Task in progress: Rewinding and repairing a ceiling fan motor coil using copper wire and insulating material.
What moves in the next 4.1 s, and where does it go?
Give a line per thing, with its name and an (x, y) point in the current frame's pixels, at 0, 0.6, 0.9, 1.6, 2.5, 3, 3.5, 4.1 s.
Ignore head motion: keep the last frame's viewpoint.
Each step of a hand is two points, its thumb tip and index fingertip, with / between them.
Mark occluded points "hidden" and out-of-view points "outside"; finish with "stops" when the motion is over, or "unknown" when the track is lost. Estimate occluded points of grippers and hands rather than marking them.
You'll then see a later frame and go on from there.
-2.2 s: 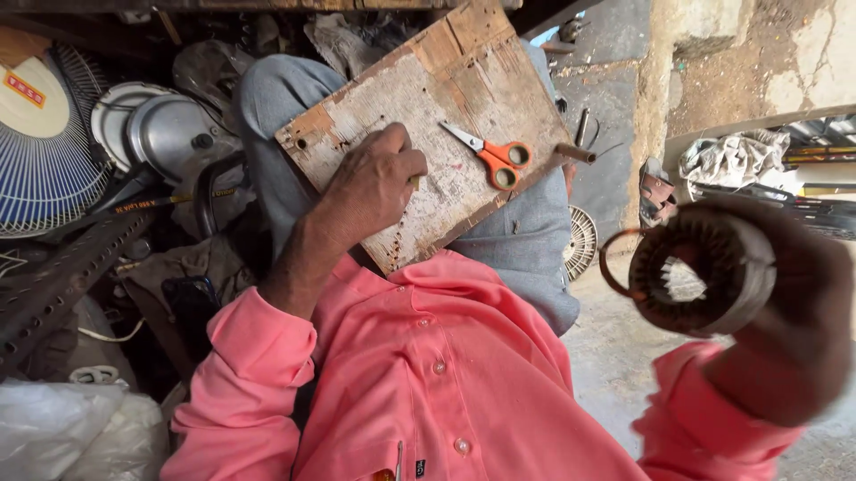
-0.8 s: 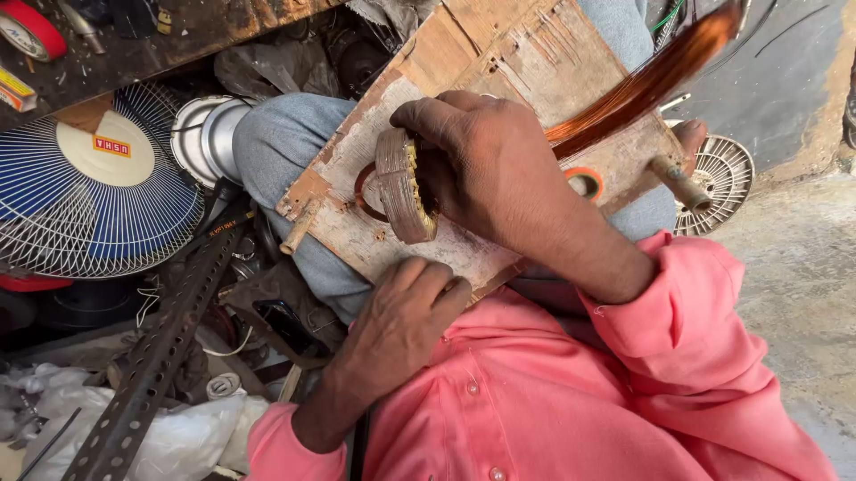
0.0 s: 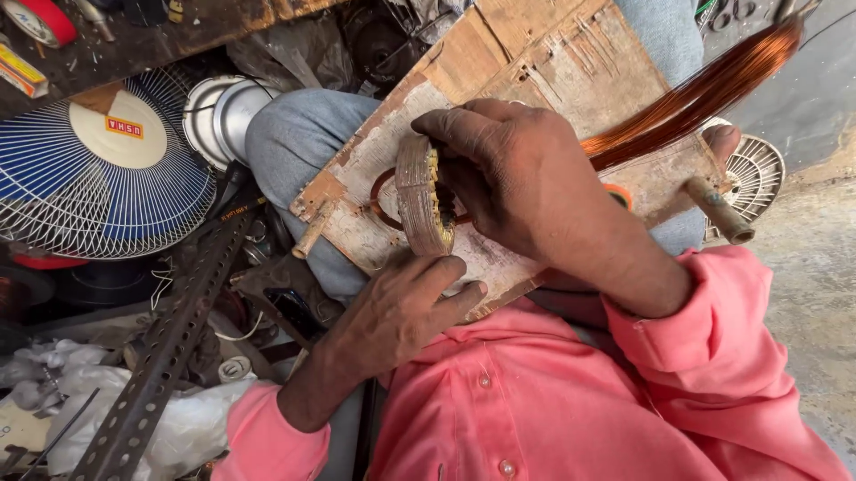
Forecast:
ring-shaped metal motor stator: (424, 195) (421, 199) (423, 181) (437, 176) hidden hidden hidden (458, 238)
copper wire coil: (682, 107) (669, 102) (653, 110) (645, 118) (686, 127) (779, 174) (763, 146) (739, 146)
small yellowish insulation paper strip: hidden hidden (447, 273) (433, 304) (470, 231) (510, 149) (518, 148) (478, 153)
left hand: (458, 316)/(478, 290) (448, 304)/(460, 287) (460, 304)/(443, 269) (461, 334)/(431, 306) (494, 202)/(511, 189) (516, 163)/(508, 141) (500, 158)/(495, 136) (447, 132)/(435, 94)
right hand: (448, 174)/(424, 124) (453, 169)/(422, 126) (455, 154)/(428, 113) (468, 151)/(440, 122) (468, 188)/(451, 131) (538, 137)/(536, 95) (518, 160)/(523, 112) (504, 155)/(501, 139)

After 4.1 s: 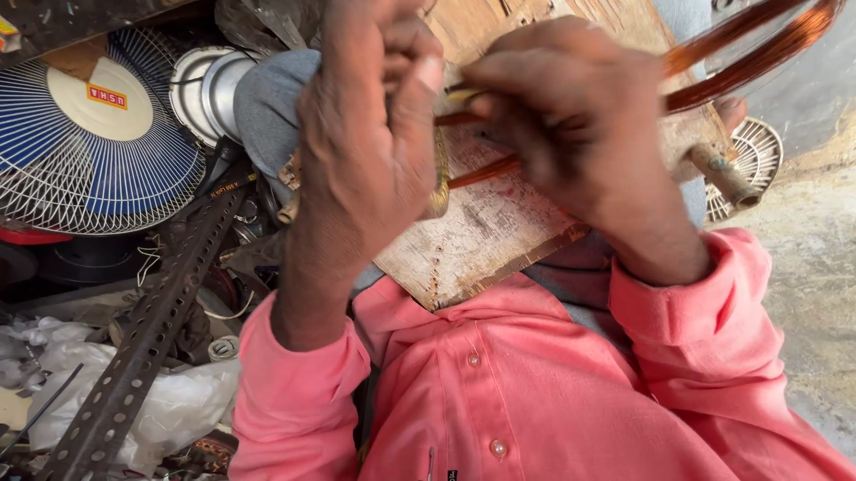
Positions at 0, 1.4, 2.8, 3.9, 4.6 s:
ring-shaped metal motor stator: (439, 180) (424, 185) (424, 164) (414, 166) (414, 176)
copper wire coil: (736, 60) (660, 55) (654, 60) (653, 73) (643, 93)
left hand: (425, 63)/(410, 15) (458, 36)/(425, 24) (431, 53)/(405, 29) (383, 136)/(395, 119) (429, 218)/(398, 117)
right hand: (489, 97)/(485, 75) (460, 141)/(450, 115) (444, 125)/(444, 62) (459, 136)/(428, 95) (459, 145)/(426, 103)

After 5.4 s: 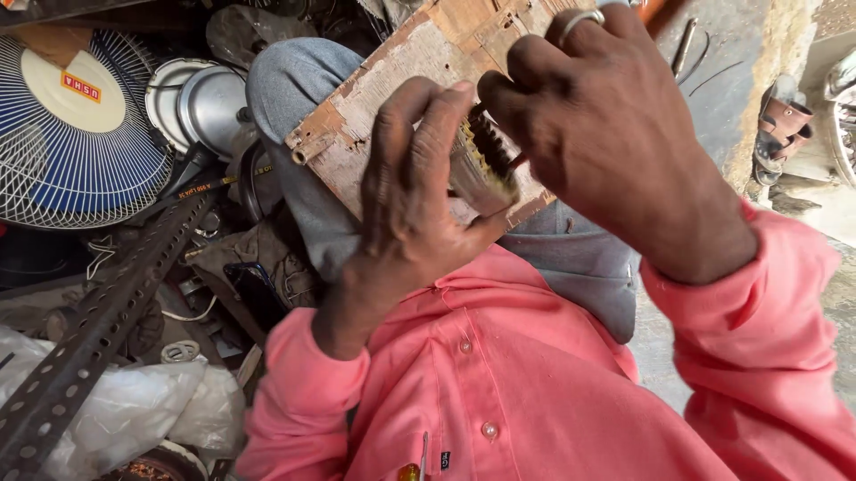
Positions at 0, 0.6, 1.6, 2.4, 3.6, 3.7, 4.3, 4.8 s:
ring-shaped metal motor stator: (481, 160) (492, 147) (469, 135) (469, 133) (478, 132) (478, 134) (480, 133) (484, 127)
copper wire coil: (658, 13) hidden (508, 70) (490, 81) (500, 85) (500, 86) stops
left hand: (523, 195)/(462, 88) (548, 182)/(463, 87) (444, 196)/(441, 176) (458, 195)/(421, 155) (426, 152)/(433, 87) (420, 153)/(434, 92) (444, 168)/(436, 151) (446, 153)/(431, 144)
right hand: (506, 118)/(495, 94) (496, 108)/(490, 81) (486, 177)/(505, 125) (490, 172)/(506, 117) (506, 173)/(484, 152) (494, 189)/(480, 156) (476, 173)/(478, 155) (480, 158)/(484, 149)

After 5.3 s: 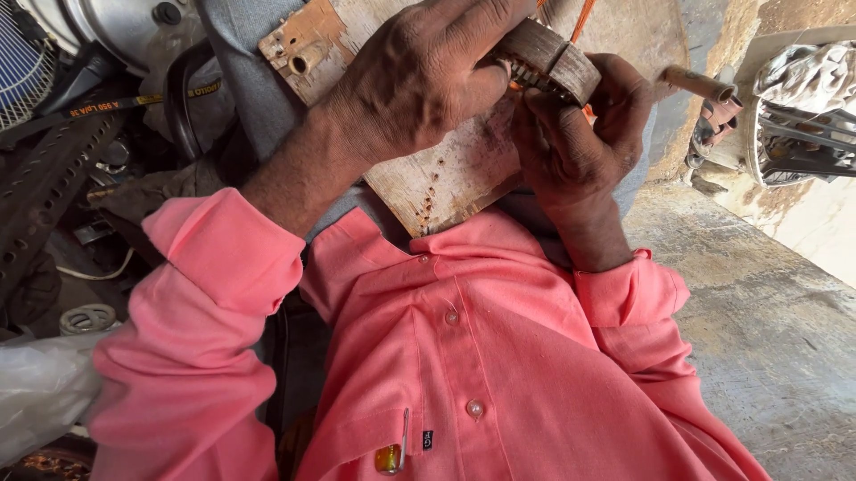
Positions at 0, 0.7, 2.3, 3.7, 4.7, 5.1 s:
ring-shaped metal motor stator: (547, 61) (533, 59) (541, 65) (598, 145) (525, 286) (510, 314)
copper wire coil: (582, 19) (576, 2) (572, 34) outside (630, 269) (728, 278)
left hand: (478, 78)/(476, 70) (501, 73)/outside unknown
right hand: (524, 96)/(540, 93) (537, 110)/(587, 96) (523, 101)/(555, 67) (697, 315)/outside (667, 352)/(599, 236) (678, 346)/(685, 206)

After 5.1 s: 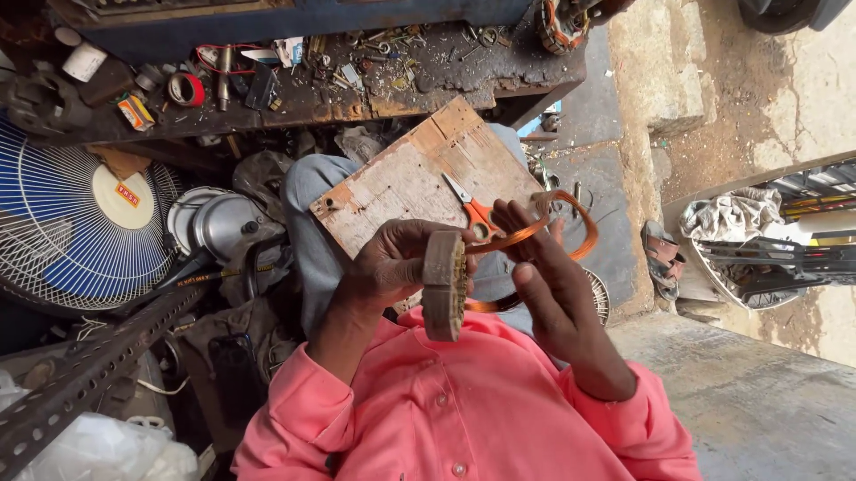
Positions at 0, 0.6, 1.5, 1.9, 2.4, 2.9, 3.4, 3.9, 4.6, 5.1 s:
ring-shaped metal motor stator: (444, 285) (454, 309) (452, 257) (438, 245) (438, 236) (438, 238) (438, 241) (437, 244) (433, 235) (431, 240)
copper wire coil: (542, 234) (589, 257) (533, 200) (546, 193) (538, 178) (500, 192) (478, 201) (468, 208) (450, 209) (445, 231)
left hand: (430, 264)/(466, 237) (443, 294)/(472, 272) (433, 245)/(441, 225) (421, 232)/(433, 209) (423, 246)/(427, 238) (430, 238)/(436, 235) (431, 243)/(432, 237) (440, 242)/(437, 240) (438, 246)/(434, 226) (445, 251)/(434, 218)
right hand: (521, 266)/(512, 207) (565, 280)/(539, 260) (488, 250)/(484, 248) (475, 240)/(471, 235) (467, 231)/(463, 233) (464, 239)/(460, 240) (443, 263)/(443, 242) (448, 273)/(443, 248) (457, 253)/(452, 228) (458, 259)/(453, 232)

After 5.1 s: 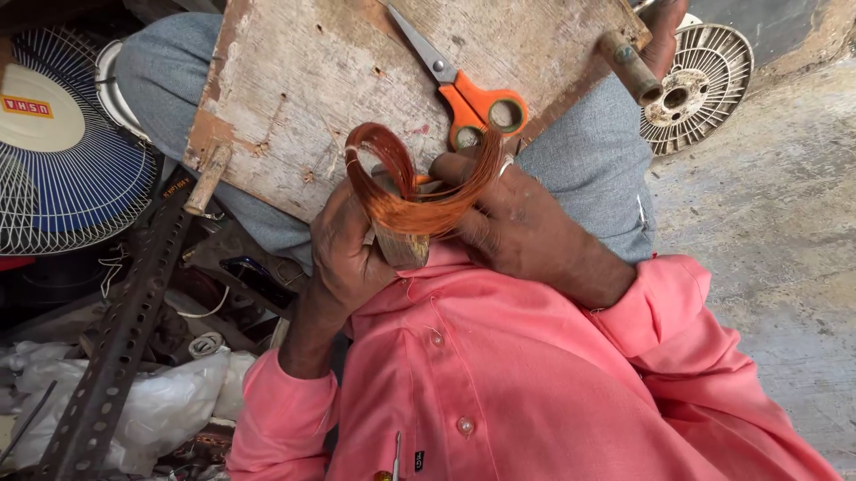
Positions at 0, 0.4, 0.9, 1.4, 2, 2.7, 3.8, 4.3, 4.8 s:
copper wire coil: (421, 198) (427, 218) (421, 219) (435, 200) (431, 223) (442, 231) (416, 194) (424, 195) (450, 219)
left hand: (427, 233)/(398, 181) (413, 238)/(364, 171) (415, 238)/(389, 188) (411, 232)/(392, 184) (397, 223)/(389, 202) (402, 221)/(389, 197) (406, 225)/(368, 169) (405, 225)/(378, 193) (376, 219)/(371, 207)
right hand: (450, 235)/(432, 200) (450, 239)/(435, 200) (440, 237)/(425, 197) (439, 230)/(420, 190) (440, 226)/(427, 198) (441, 224)/(433, 197) (426, 218)/(414, 187) (427, 220)/(424, 192) (431, 244)/(404, 211)

